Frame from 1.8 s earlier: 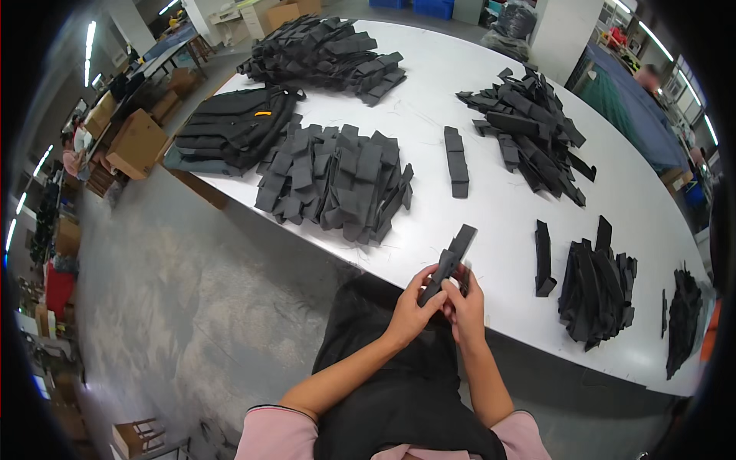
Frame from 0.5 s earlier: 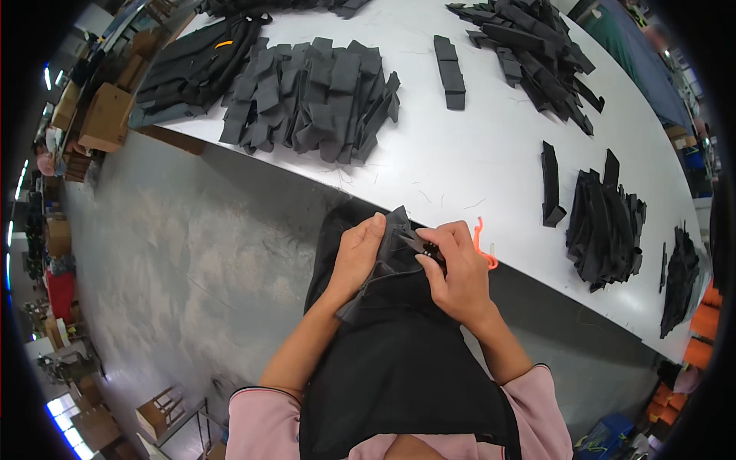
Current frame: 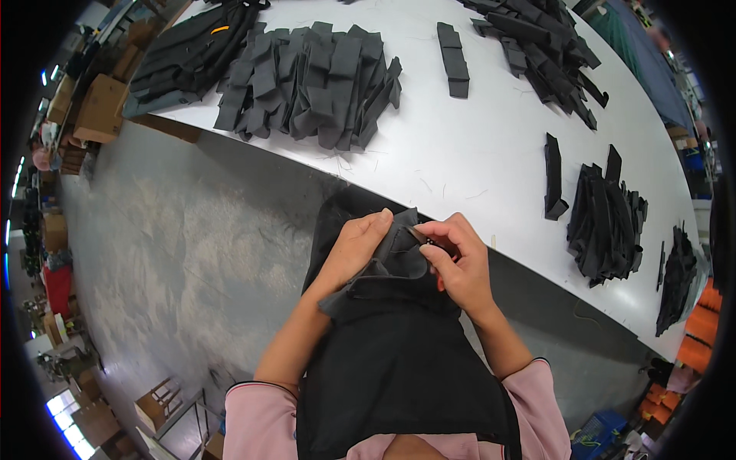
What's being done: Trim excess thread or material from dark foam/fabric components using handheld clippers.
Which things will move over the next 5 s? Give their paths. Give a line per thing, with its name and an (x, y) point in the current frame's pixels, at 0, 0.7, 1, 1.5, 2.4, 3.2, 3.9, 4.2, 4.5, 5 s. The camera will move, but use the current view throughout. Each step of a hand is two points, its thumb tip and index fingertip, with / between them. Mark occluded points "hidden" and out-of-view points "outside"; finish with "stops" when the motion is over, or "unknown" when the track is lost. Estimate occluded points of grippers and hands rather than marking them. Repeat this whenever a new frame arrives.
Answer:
dark gray fabric strap: (379, 264) (366, 281) (368, 282) (371, 284) (378, 285) (405, 218) (389, 211) (384, 203) (381, 205) (377, 210)
thread clippers with orange cord: (430, 243) (412, 253) (412, 254) (412, 259) (419, 276) (429, 238) (429, 219) (419, 250) (411, 243) (411, 217)
left hand: (387, 208)/(395, 235) (406, 229)/(403, 258) (406, 232)/(405, 257) (409, 236)/(414, 261) (409, 232)/(410, 258) (397, 237)/(389, 204) (396, 244)/(383, 209) (397, 239)/(384, 211) (394, 241)/(380, 214) (381, 210)/(390, 204)
right hand: (424, 251)/(422, 231) (437, 260)/(418, 254) (436, 261)/(420, 256) (435, 265)/(416, 261) (425, 279)/(422, 270) (417, 238)/(428, 222) (411, 222)/(424, 215) (422, 261)/(424, 237) (420, 255)/(419, 235) (407, 226)/(412, 209)

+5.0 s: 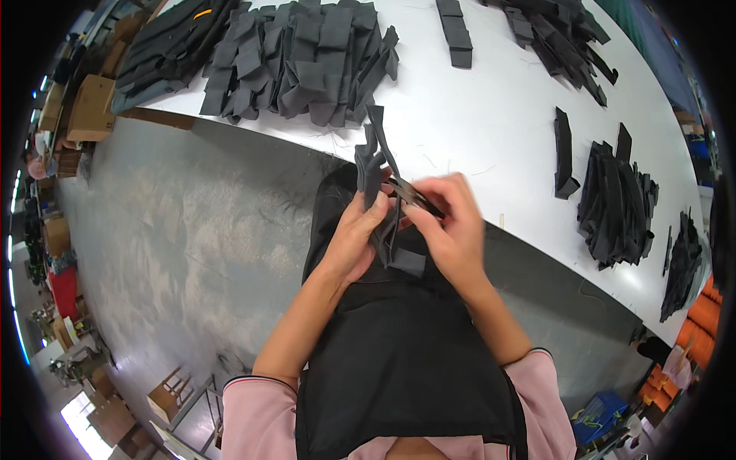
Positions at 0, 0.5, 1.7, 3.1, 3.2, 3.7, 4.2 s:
dark gray fabric strap: (377, 190) (382, 195) (380, 194) (383, 208) stops
thread clippers with orange cord: (415, 198) (414, 261) (401, 229) (435, 242) (427, 238) (414, 237) (420, 231)
left hand: (381, 191)/(392, 183) (353, 175)/(396, 176) (357, 189)/(387, 177) (365, 197)/(382, 193) stops
right hand: (411, 208)/(416, 189) (407, 266)/(412, 248) (402, 236)/(405, 219) (434, 248)/(441, 234) (430, 250)/(435, 234) (412, 249)/(414, 233) (430, 237)/(431, 220)

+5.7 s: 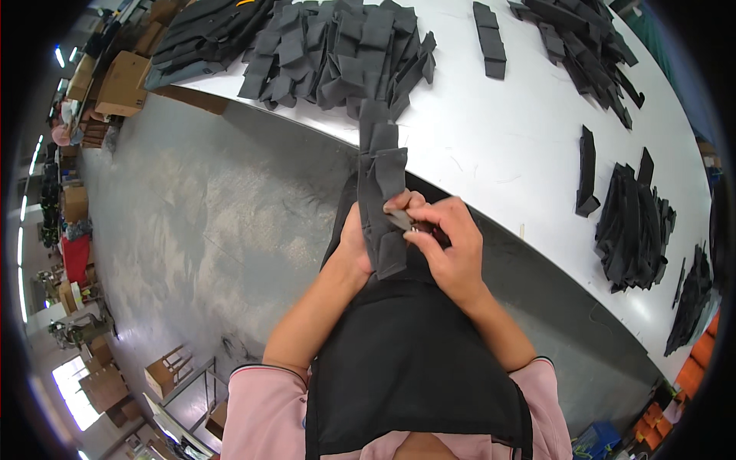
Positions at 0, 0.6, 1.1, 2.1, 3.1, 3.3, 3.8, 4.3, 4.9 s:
dark gray fabric strap: (381, 190) (395, 192) (393, 204) (407, 222) (417, 231) (418, 231) (422, 253) (418, 248) (410, 253)
thread clippers with orange cord: (414, 225) (404, 239) (418, 242) (462, 208) (448, 212) (459, 216) (489, 196) (465, 203) (477, 207)
left hand: (393, 189)/(387, 211) (397, 187)/(401, 217) (377, 184)/(417, 193) (416, 200)/(420, 200) (430, 225)/(430, 213) (430, 226)/(432, 210) (432, 207)/(450, 205) (429, 192)/(448, 185) (417, 195)/(439, 188)
right hand: (411, 235)/(417, 216) (406, 243)/(408, 231) (404, 248)/(412, 225) (458, 211)/(464, 196) (447, 218)/(451, 200) (456, 217)/(458, 203) (461, 201)/(459, 194) (461, 208)/(466, 191) (473, 209)/(478, 190)

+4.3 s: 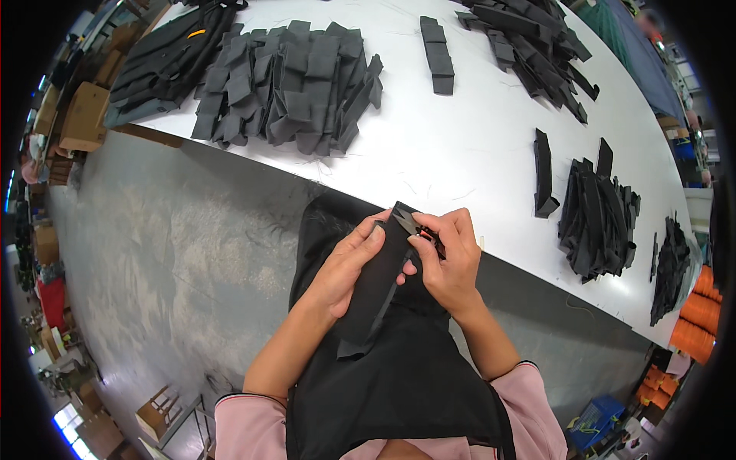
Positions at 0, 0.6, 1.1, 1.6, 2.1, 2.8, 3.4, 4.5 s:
dark gray fabric strap: (377, 279) (370, 285) (370, 295) (371, 300) (369, 295) (371, 301) (371, 299) (396, 252)
thread clippers with orange cord: (419, 230) (431, 233) (441, 230) (440, 249) (451, 248) (445, 261) (435, 260) (442, 249)
left hand: (381, 226)/(400, 214) (369, 230)/(392, 217) (387, 245)/(408, 237) (393, 263)/(415, 262) (391, 259)/(413, 256) (391, 262)/(413, 261) (399, 273)/(415, 266) (408, 267)/(405, 228)
right hand: (415, 236)/(418, 219) (427, 236)/(430, 216) (439, 236)/(436, 219) (446, 259)/(435, 240) (446, 254)/(446, 237) (443, 268)/(443, 249) (438, 266)/(438, 252) (431, 252)/(446, 226)

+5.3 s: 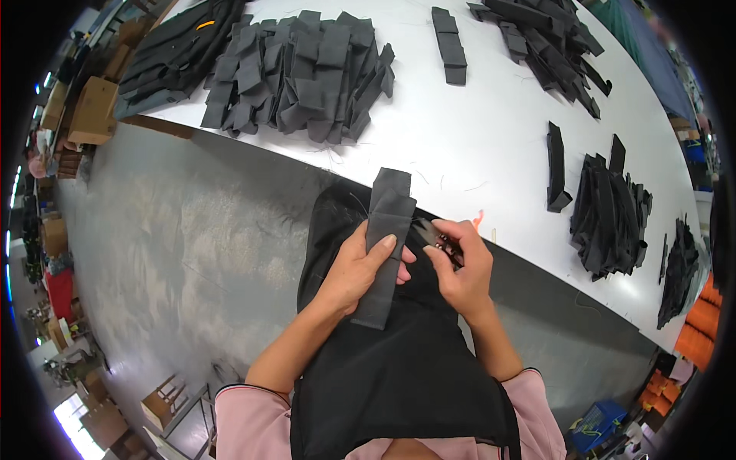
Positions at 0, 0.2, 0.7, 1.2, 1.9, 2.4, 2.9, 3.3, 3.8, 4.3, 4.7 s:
dark gray fabric strap: (385, 244) (390, 250) (392, 251) (392, 254) (396, 243) (395, 247) (387, 249) (382, 252) (386, 264) (389, 265) (379, 240)
thread clippers with orange cord: (440, 242) (428, 237) (434, 242) (414, 241) (423, 244) (427, 240) (413, 263) (413, 243) (409, 258) (403, 260) (432, 262)
left hand: (396, 235)/(401, 234) (400, 238)/(402, 235) (395, 234)/(404, 239) (399, 244)/(403, 247) (400, 245)/(396, 248) (399, 244)/(394, 246) (395, 250)/(388, 241) (388, 253)/(395, 245) (394, 269)/(404, 264) (396, 270)/(407, 264) (378, 238)/(392, 229)
right hand: (433, 239)/(443, 219) (428, 241)/(430, 223) (429, 245)/(433, 224) (420, 246)/(417, 231) (426, 251)/(425, 235) (420, 244)/(425, 227) (408, 260)/(407, 249) (411, 244)/(410, 220) (420, 264)/(413, 246) (414, 265)/(407, 250) (425, 267)/(426, 251)

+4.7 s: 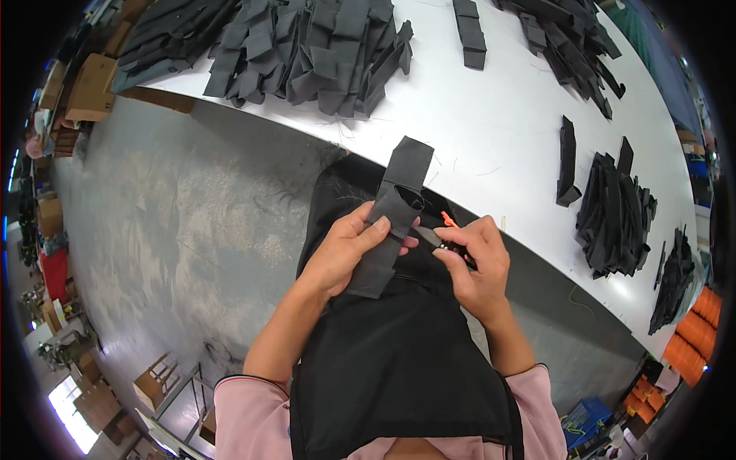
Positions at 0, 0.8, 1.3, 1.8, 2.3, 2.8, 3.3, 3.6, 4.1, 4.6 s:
dark gray fabric strap: (390, 219) (391, 214) (393, 218) (400, 220) (404, 223) (408, 226) (400, 221) (364, 188) (362, 178) (363, 181)
thread clippers with orange cord: (446, 245) (462, 236) (440, 214) (443, 216) (427, 216) (432, 219) (422, 209) (418, 254) (391, 262) (386, 262)
left hand: (390, 216)/(403, 208) (395, 216)/(400, 206) (397, 220)/(402, 200) (401, 227)/(401, 195) (407, 238)/(399, 195) (408, 239)/(404, 199) (401, 232)/(403, 206) (357, 176)/(374, 177) (352, 159)/(368, 163) (353, 160)/(369, 164)
right hand: (438, 249)/(441, 233) (456, 245)/(461, 226) (435, 217)/(443, 199) (436, 221)/(441, 203) (433, 224)/(428, 200) (431, 224)/(429, 206) (423, 215)/(423, 198) (413, 260)/(413, 241) (394, 268)/(395, 251) (391, 270)/(389, 255)

